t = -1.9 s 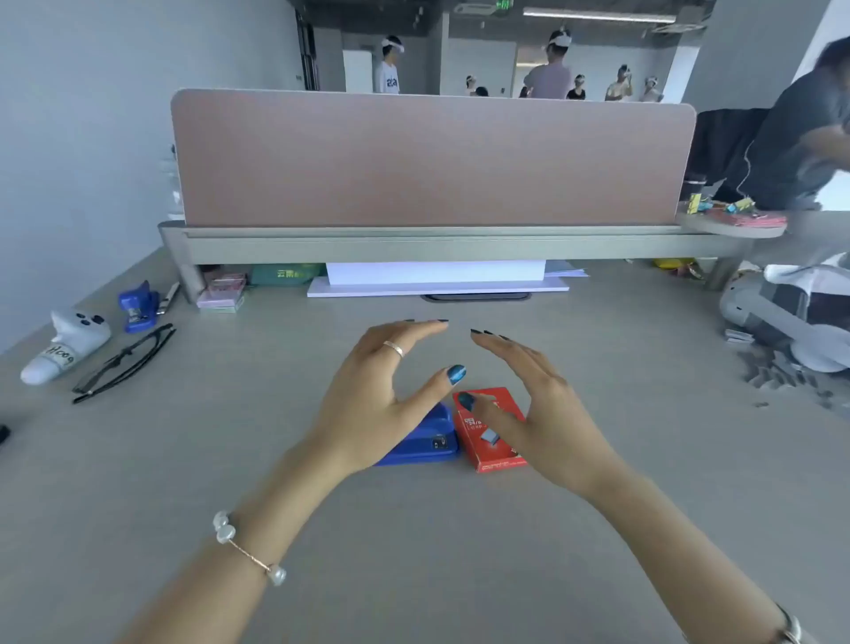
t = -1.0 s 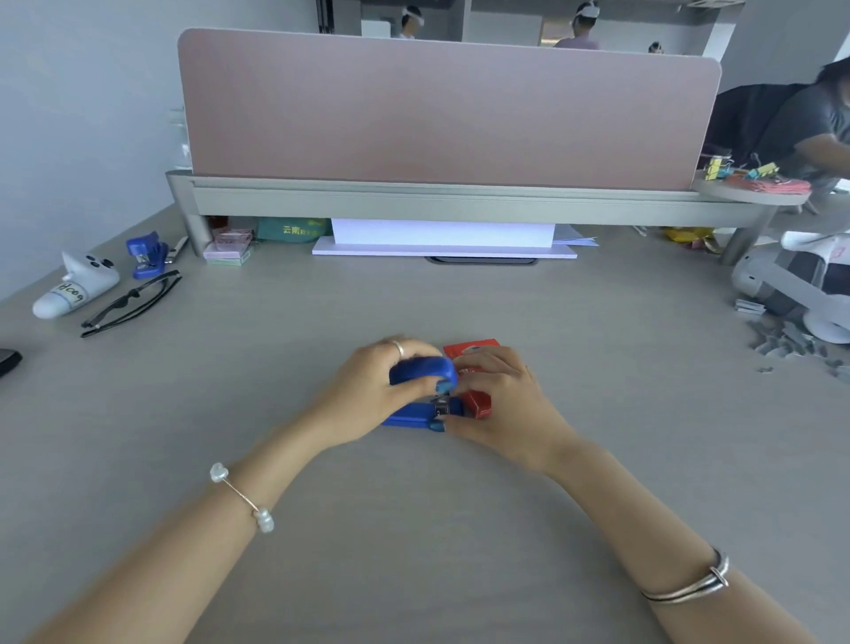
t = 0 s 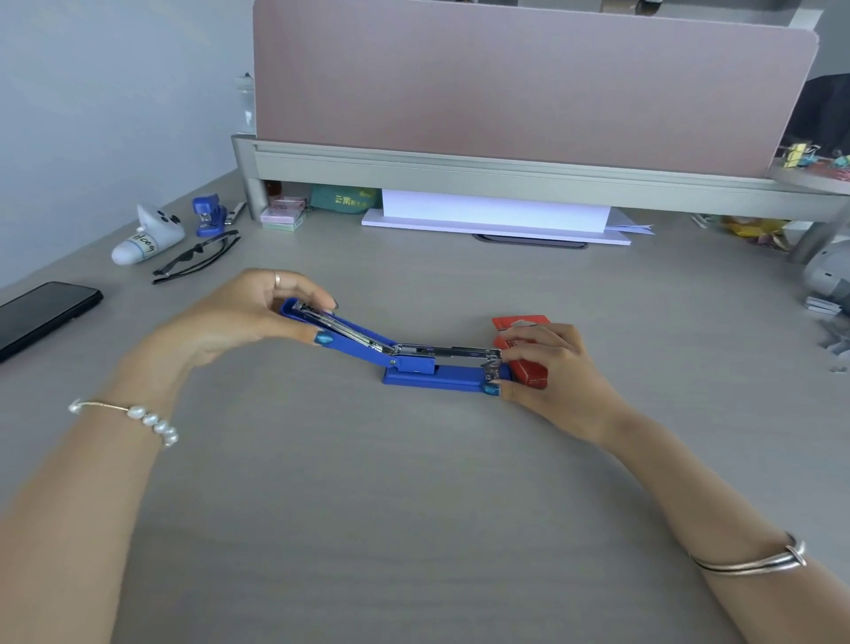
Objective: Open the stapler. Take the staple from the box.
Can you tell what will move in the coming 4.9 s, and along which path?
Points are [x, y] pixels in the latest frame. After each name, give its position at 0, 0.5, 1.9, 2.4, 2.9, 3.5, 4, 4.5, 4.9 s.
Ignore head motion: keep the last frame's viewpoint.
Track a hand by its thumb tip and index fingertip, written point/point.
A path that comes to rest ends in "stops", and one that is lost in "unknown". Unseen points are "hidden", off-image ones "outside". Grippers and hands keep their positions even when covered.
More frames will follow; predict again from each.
large blue stapler: [405, 361] [406, 367] [428, 365] stops
red staple box: [523, 349] [523, 349] [507, 350] [501, 357] [509, 357] stops
left hand: [328, 343]/[335, 312] [363, 379]/[371, 327] [487, 351]/[496, 308] [486, 342]/[498, 341] [463, 343]/[494, 348] [494, 366]/[505, 355] [494, 358]/[507, 350] [499, 360]/[507, 348] [492, 355]/[500, 349]
right hand: [493, 383]/[493, 354] [503, 377]/[517, 296] [530, 376]/[509, 340] [522, 389]/[504, 357] [518, 388]/[500, 354] [523, 385]/[509, 353] [525, 383]/[510, 352] [524, 386]/[506, 359] [529, 382]/[524, 360]

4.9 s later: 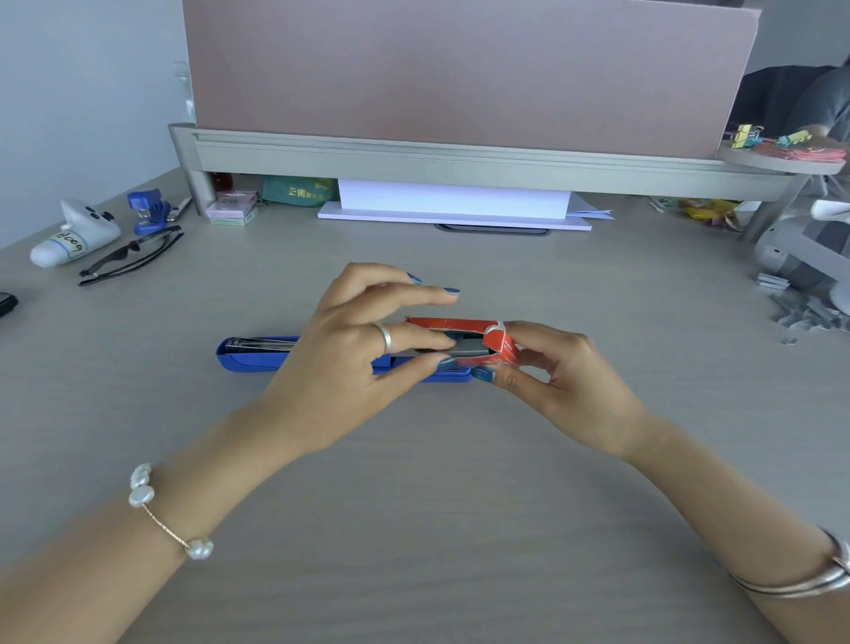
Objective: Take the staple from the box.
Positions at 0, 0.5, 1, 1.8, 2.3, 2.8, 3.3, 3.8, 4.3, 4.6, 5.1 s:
red staple box: [467, 341] [465, 351] [474, 333] [517, 294] [510, 306] [501, 312] [495, 316] [490, 328] stops
wide staple strip: hidden hidden hidden [418, 392] [449, 440] stops
narrow staple strip: hidden hidden [434, 420] [375, 453] [375, 453] [379, 449] [401, 434] [460, 308] [470, 333] [465, 321] hidden
left hand: [441, 340]/[451, 333] [443, 358]/[438, 356] [425, 313]/[424, 308] [411, 396]/[419, 381] [455, 449]/[455, 419] [389, 484]/[404, 444] [407, 449]/[418, 441] [463, 320]/[469, 301] [460, 326]/[481, 324] [453, 314]/[471, 303] [469, 320]/[471, 322]
right hand: [484, 367]/[476, 343] [476, 375]/[456, 337] [489, 360]/[474, 334] [530, 322]/[522, 293] [524, 334]/[516, 300] [518, 337]/[507, 304] [514, 344]/[501, 307] [494, 353]/[482, 318] [494, 353]/[482, 316] [491, 354]/[479, 316] [486, 358]/[476, 316]

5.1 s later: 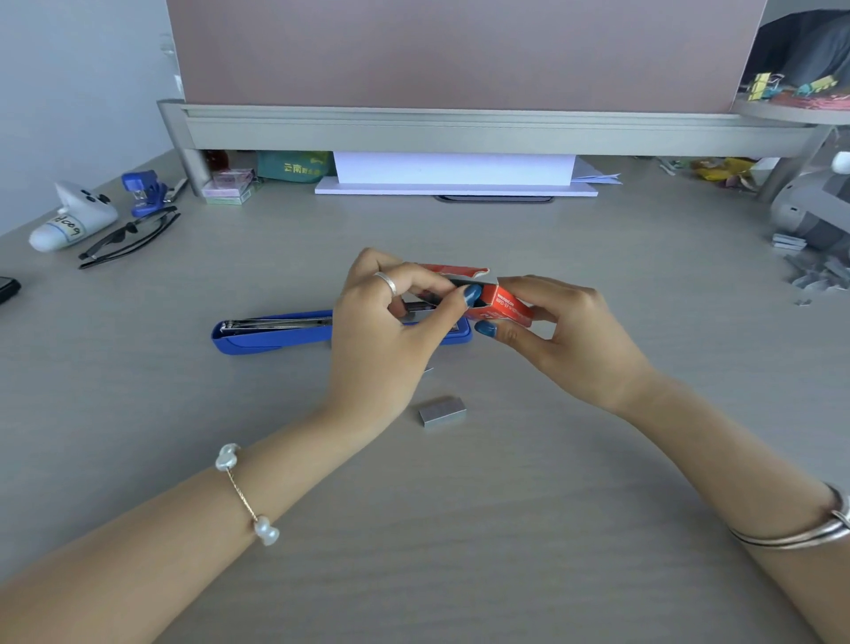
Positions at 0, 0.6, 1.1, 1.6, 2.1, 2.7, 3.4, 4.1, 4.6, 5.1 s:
red staple box: [487, 296] [484, 283] [478, 290] [482, 293] [483, 299] [479, 303] [460, 314] [470, 319] [497, 269] [530, 303]
short staple strip: [428, 369] [428, 369] [445, 325] [449, 284] [458, 295] hidden hidden hidden hidden hidden
left hand: [463, 286]/[464, 288] [415, 356]/[425, 342] [437, 334]/[448, 320] [437, 281]/[447, 262] [448, 297]/[462, 283] [437, 286]/[464, 249] [446, 281]/[463, 273] [439, 304]/[457, 282] [417, 302]/[419, 245] [384, 323]/[392, 291]
right hand: [482, 325]/[471, 283] [503, 312]/[488, 276] [500, 319]/[482, 284] [488, 323]/[478, 287] [488, 327]/[475, 292] [488, 329]/[469, 294] [475, 334]/[456, 298] [477, 337]/[458, 303] [507, 294]/[498, 258] [537, 318]/[523, 285]

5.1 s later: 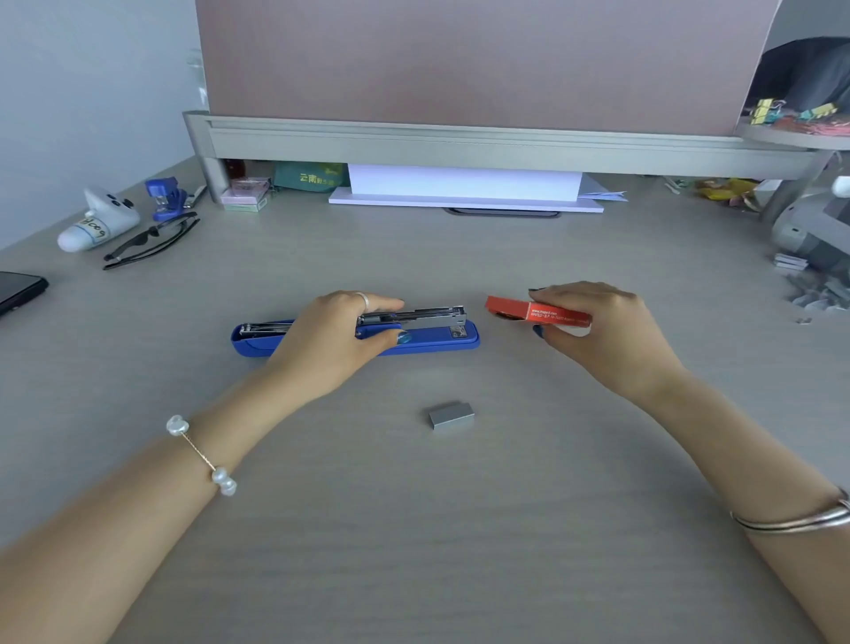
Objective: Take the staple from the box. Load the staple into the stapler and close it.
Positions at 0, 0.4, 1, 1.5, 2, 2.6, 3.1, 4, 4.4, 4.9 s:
large blue stapler: [379, 331] [379, 331] [386, 354] [394, 366] [398, 368] [397, 368] [381, 366] [409, 352] [432, 362] [431, 367]
red staple box: [538, 313] [523, 323] [514, 322] stops
wide staple strip: [450, 416] [450, 416] [444, 416] [461, 342] [458, 349] [456, 349] [462, 353] [462, 353] hidden hidden
left hand: [397, 329]/[405, 298] [390, 329]/[408, 308] [393, 369]/[407, 332] [402, 382]/[407, 350] [404, 383]/[411, 349] [407, 388]/[413, 349] [268, 382]/[298, 328] [439, 312]/[441, 269] [464, 361]/[472, 314] [456, 362]/[472, 333]
right hand: [544, 328]/[531, 296] [518, 360]/[514, 327] [459, 426]/[446, 408] [478, 344]/[459, 336] [478, 348]/[455, 342] [479, 354]/[456, 349] [491, 370]/[481, 342] [482, 391]/[475, 350] [469, 397]/[470, 352] [489, 366]/[480, 318]

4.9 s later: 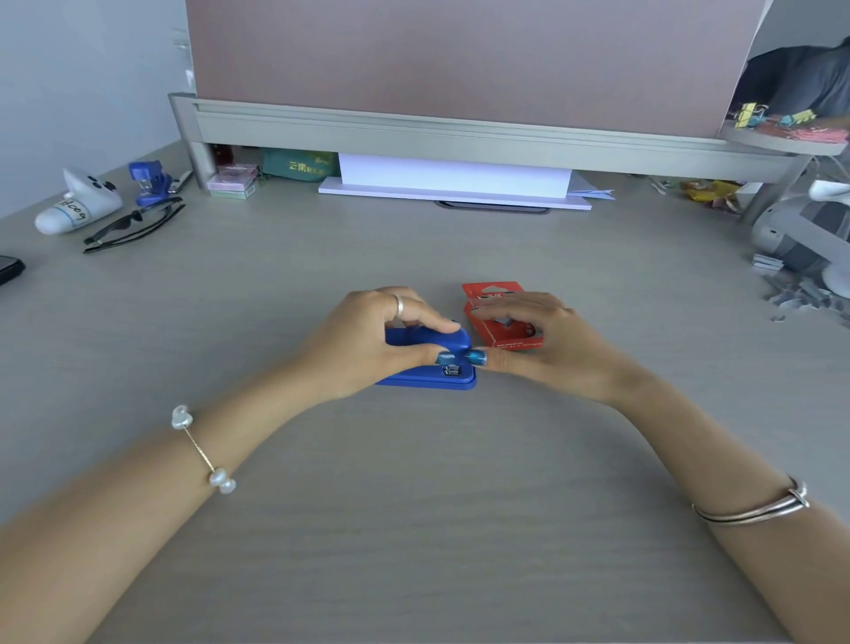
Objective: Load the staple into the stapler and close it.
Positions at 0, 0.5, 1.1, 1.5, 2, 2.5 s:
large blue stapler: [418, 356] [420, 353] [416, 349] [416, 277] [423, 212] [417, 216]
red staple box: [502, 315] [512, 322] [511, 346] [509, 270] [484, 211] [482, 220]
left hand: [443, 351]/[460, 323] [437, 347]/[465, 318] [416, 351]/[444, 316] [413, 279]/[434, 253] [419, 212]/[429, 193] [415, 215]/[423, 195]
right hand: [476, 355]/[468, 309] [494, 372]/[483, 316] [507, 393]/[491, 330] [500, 323]/[493, 264] [472, 244]/[472, 207] [469, 245]/[474, 212]

